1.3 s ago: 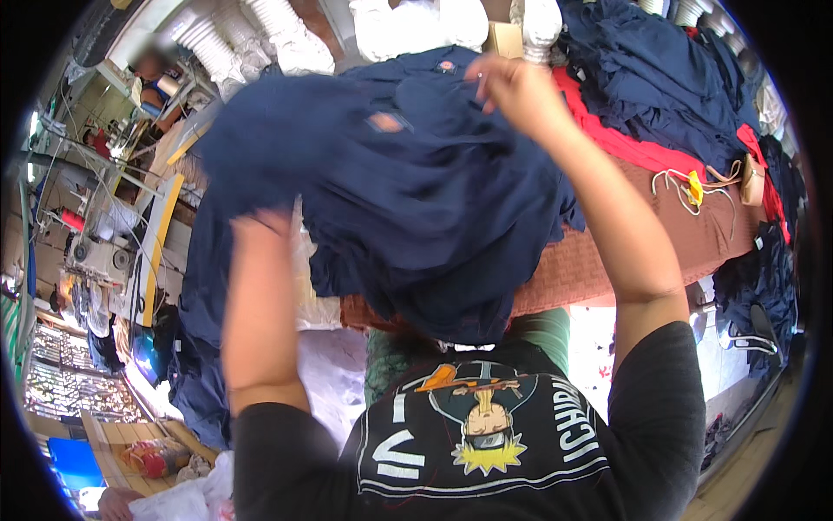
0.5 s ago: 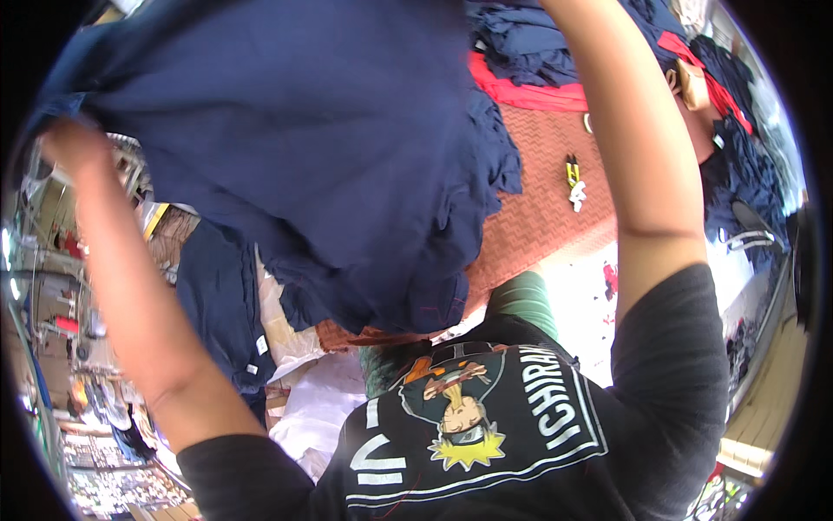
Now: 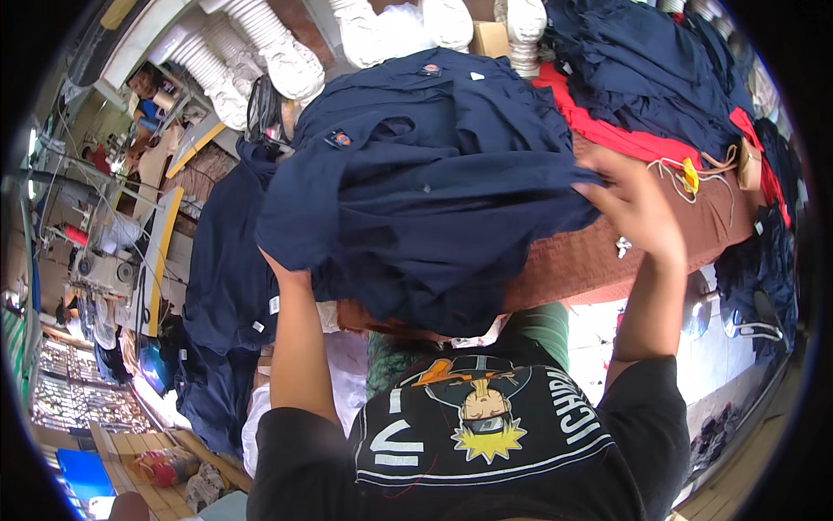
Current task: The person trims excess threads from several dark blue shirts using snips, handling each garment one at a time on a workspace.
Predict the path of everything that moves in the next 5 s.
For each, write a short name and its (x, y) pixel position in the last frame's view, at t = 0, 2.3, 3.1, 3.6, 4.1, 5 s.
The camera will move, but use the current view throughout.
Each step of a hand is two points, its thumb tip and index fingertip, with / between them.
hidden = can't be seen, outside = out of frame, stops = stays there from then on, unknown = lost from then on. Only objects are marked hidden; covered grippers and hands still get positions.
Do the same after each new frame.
dark blue T-shirt: (416, 221) (479, 204) (480, 223) (480, 223) (480, 223) (427, 220)
yellow and black thread snips: (646, 226) (646, 226) (628, 214) (622, 216) (636, 205) (640, 220)
left hand: (287, 210)/(285, 191) (310, 23)/(302, 11) (545, 273)/(556, 223) unknown
right hand: (583, 200)/(590, 183) (596, 33)/outside (613, 212)/(624, 203) (611, 216)/(620, 208) (642, 213)/(645, 202) (613, 213)/(610, 211)

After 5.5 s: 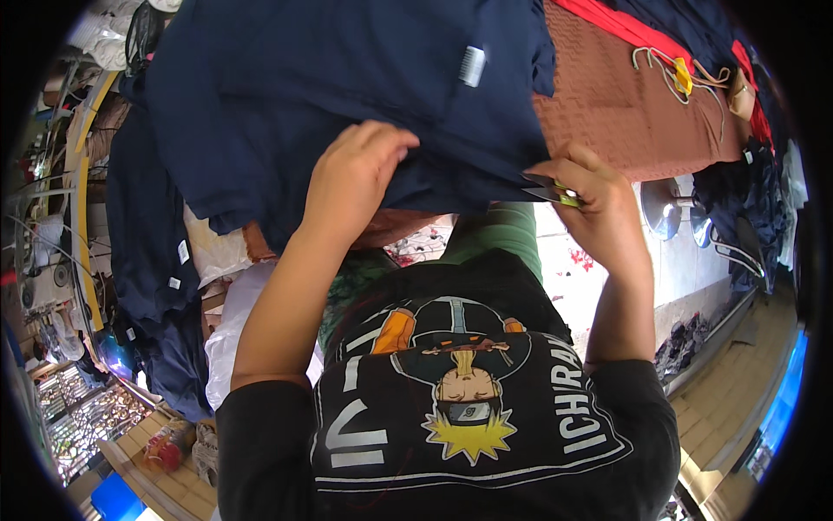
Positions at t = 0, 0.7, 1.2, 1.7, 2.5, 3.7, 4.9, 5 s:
dark blue T-shirt: (351, 111) (356, 113) (359, 113) (365, 99) (342, 104) (351, 105) stops
yellow and black thread snips: (557, 195) (520, 141) (513, 162) (528, 150) (494, 150) (496, 163) (509, 263) (505, 256)
left hand: (399, 155)/(405, 139) (481, 182)/(479, 146) (471, 145)/(468, 138) (427, 215)/(413, 204) (452, 132)/(447, 128) (449, 172)/(446, 158) (450, 190)/(431, 169) (462, 188)/(441, 167)
right hand: (543, 195)/(531, 169) (519, 151)/(514, 136) (505, 165)/(505, 153) (523, 155)/(528, 140) (486, 154)/(487, 143) (491, 167)/(491, 156) (513, 265)/(486, 239) (510, 248)/(487, 223)

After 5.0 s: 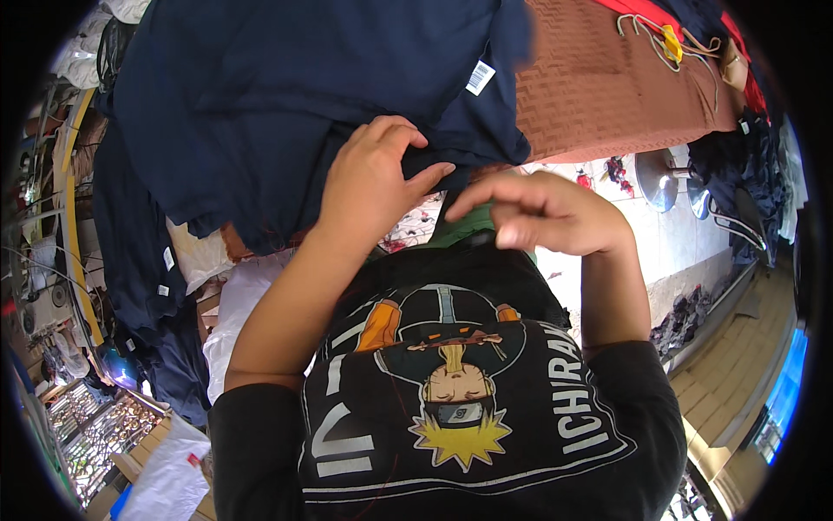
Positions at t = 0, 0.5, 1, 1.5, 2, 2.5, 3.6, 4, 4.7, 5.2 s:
dark blue T-shirt: (312, 98) (310, 98) (290, 55) (290, 55) (290, 55) (313, 98) (340, 95) (340, 95) (340, 95) (353, 53)
yellow and black thread snips: (492, 236) (488, 141) (492, 152) (503, 146) (514, 140) (490, 140) (586, 150) (619, 197) (566, 184) (615, 128)
left hand: (439, 167)/(416, 147) (421, 165)/(418, 156) (326, 71)/(433, 85) unknown
right hand: (490, 227)/(466, 202) (476, 155)/(478, 133) (468, 155)/(471, 128) (483, 155)/(487, 127) (491, 150)/(499, 124) (479, 150)/(481, 128) (566, 156)/(579, 136) (603, 196)/(615, 182) (552, 182)/(556, 153) (577, 133)/(570, 127)

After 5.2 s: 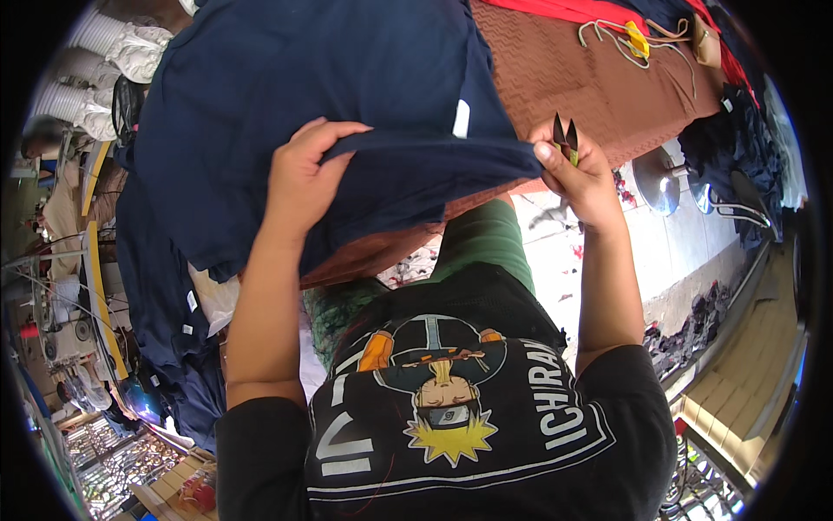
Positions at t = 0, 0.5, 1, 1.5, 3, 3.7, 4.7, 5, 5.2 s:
dark blue T-shirt: (325, 124) (342, 133) (315, 152) (308, 155) (312, 145) (312, 145) (299, 114) (333, 116) (337, 121)
yellow and black thread snips: (568, 143) (533, 152) (495, 158) (462, 163) (608, 268) (580, 501) (359, 175) (615, 74) (598, 87)
left hand: (354, 151)/(363, 135) (368, 142)/(358, 135) (437, 164)/(431, 146) (435, 154)/(429, 152) (406, 241)/(396, 219) (360, 343)/(365, 326) (237, 181)/(196, 160) (170, 128)/(167, 124) (219, 108)/(214, 98)
right hand: (531, 157)/(526, 153) (500, 154)/(513, 149) (469, 159)/(466, 151) (454, 172)/(460, 155) (575, 283)/(577, 227) unknown

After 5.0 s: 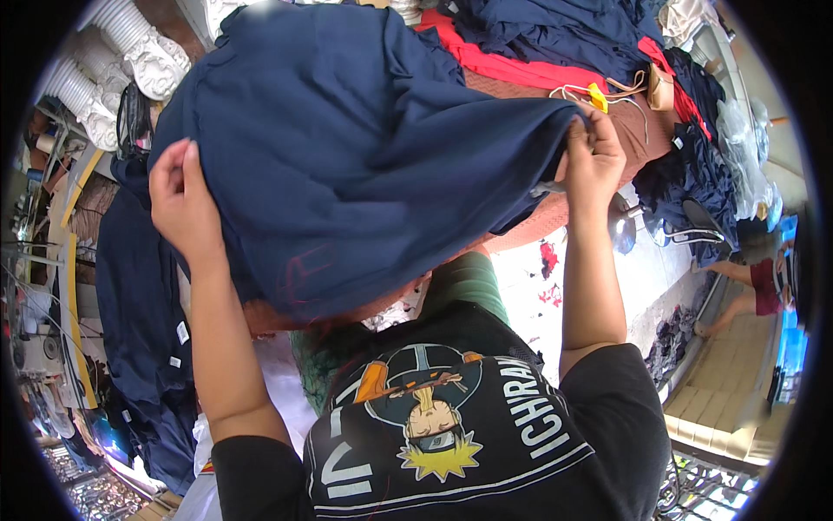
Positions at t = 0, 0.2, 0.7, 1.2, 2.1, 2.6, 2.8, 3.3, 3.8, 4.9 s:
dark blue T-shirt: (358, 163) (347, 169) (321, 197) (323, 209) (316, 212) (323, 211) (327, 203) (317, 197) (314, 195) (317, 207)
yellow and black thread snips: (583, 137) (565, 146) (389, 211) (376, 217) (363, 211) (417, 193) (426, 230) (468, 116) (355, 191) (350, 206)
left hand: (199, 144)/(194, 140) (245, 137)/(241, 126) (344, 244)/(331, 226) (338, 238)/(339, 234) (320, 298)/(324, 297) (321, 272)/(316, 255) (307, 255)/(301, 243) (265, 242)/(261, 232) (324, 228)/(321, 213) (339, 258)/(326, 246)
right hand: (560, 117)/(561, 107) (554, 143)/(557, 135) (374, 219)/(372, 194) (372, 227)/(367, 212) (364, 218)/(358, 203) (409, 213)/(406, 186) (409, 240)/(403, 210) (440, 138)/(453, 129) (341, 207)/(342, 186) (346, 217)/(343, 200)

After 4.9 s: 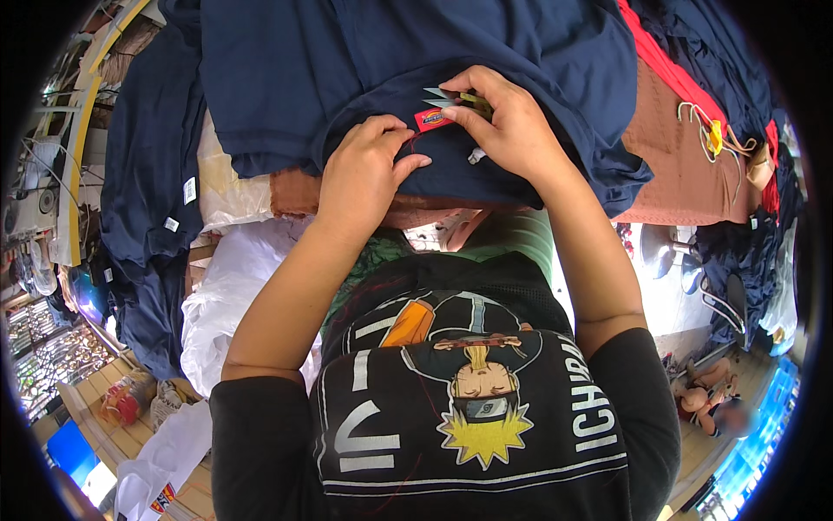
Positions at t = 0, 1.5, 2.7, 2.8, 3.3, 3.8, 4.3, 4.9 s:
dark blue T-shirt: (416, 85) (433, 121) (433, 121) (433, 121) (343, 20) (408, 8) outside (400, 50)
yellow and black thread snips: (459, 100) (546, 91) (649, 94) (659, 101) (741, 128) outside (662, 13) (536, 62)
left hand: (419, 154)/(408, 134) (369, 183)/(347, 178) (295, 243)/(273, 231) (301, 195)/(271, 178) unknown
right hand: (450, 111)/(453, 91) (528, 101)/(537, 75) (643, 104)/(645, 75) (650, 110)/(655, 79) (730, 121)/(737, 114) outside outside (495, 61)/(491, 67)

